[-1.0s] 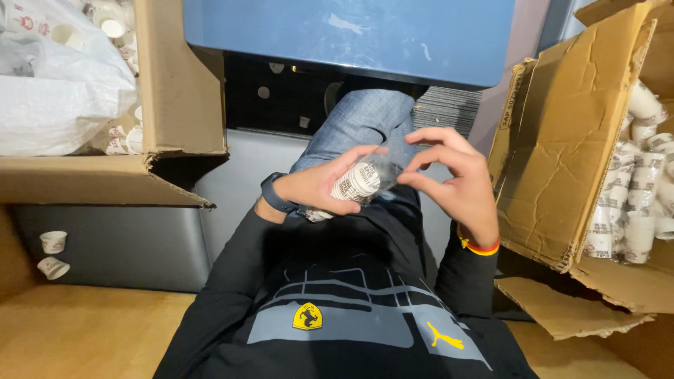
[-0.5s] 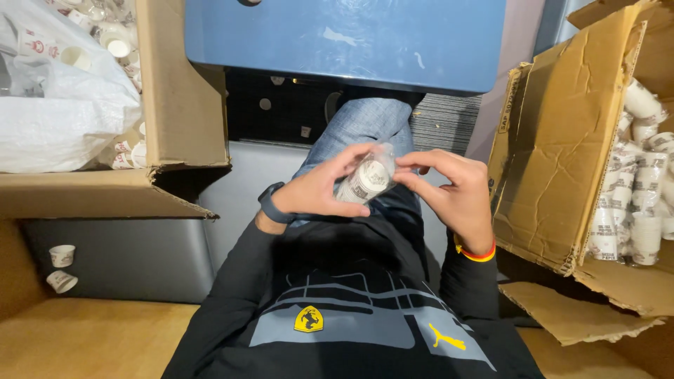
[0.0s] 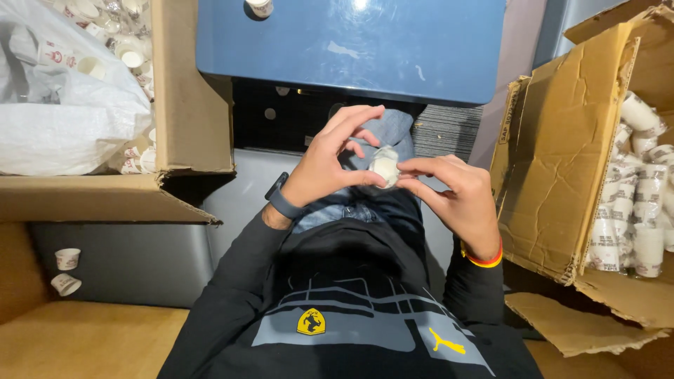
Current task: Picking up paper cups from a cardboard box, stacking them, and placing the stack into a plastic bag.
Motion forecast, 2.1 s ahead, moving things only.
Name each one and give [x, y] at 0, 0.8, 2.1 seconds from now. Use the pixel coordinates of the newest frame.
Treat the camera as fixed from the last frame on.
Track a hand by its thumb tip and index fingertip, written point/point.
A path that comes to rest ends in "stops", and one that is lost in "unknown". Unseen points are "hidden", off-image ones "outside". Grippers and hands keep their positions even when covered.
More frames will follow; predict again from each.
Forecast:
stack of paper cups in clear plastic bag: [383, 171] [385, 189] [405, 133]
left hand: [385, 178]/[388, 120] [373, 171]/[378, 159] [395, 126]/[378, 132]
right hand: [401, 182]/[406, 162] [422, 176]/[427, 166] [427, 130]/[437, 116]

